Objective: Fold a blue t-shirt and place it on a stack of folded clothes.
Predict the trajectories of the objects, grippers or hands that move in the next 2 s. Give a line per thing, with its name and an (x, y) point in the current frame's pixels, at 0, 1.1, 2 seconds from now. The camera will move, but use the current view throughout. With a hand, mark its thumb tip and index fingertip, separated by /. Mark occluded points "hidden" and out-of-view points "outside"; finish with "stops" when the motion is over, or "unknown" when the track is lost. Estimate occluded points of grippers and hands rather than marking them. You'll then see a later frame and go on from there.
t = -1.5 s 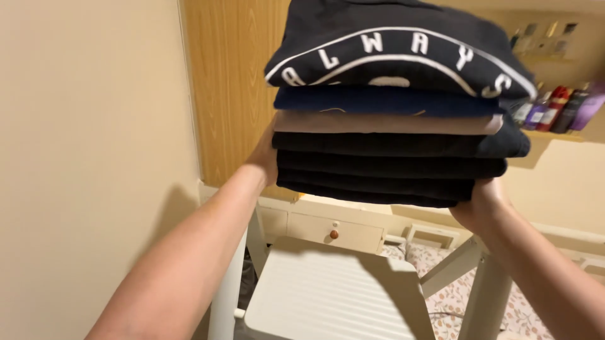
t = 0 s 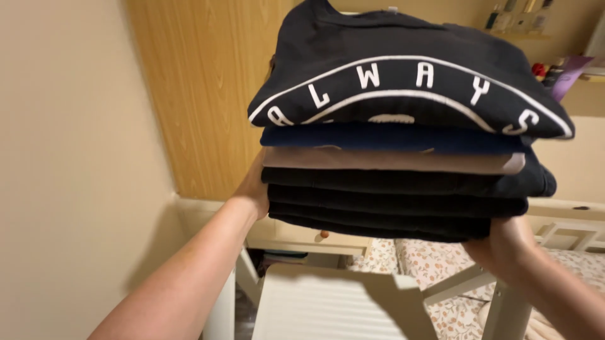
stack of folded shirts: (397, 127) (401, 168) (386, 164)
left hand: (290, 150)/(303, 143) (294, 191)/(318, 196) (285, 181)/(303, 185)
right hand: (481, 184)/(458, 187) (486, 205)/(463, 205) (473, 197)/(451, 197)

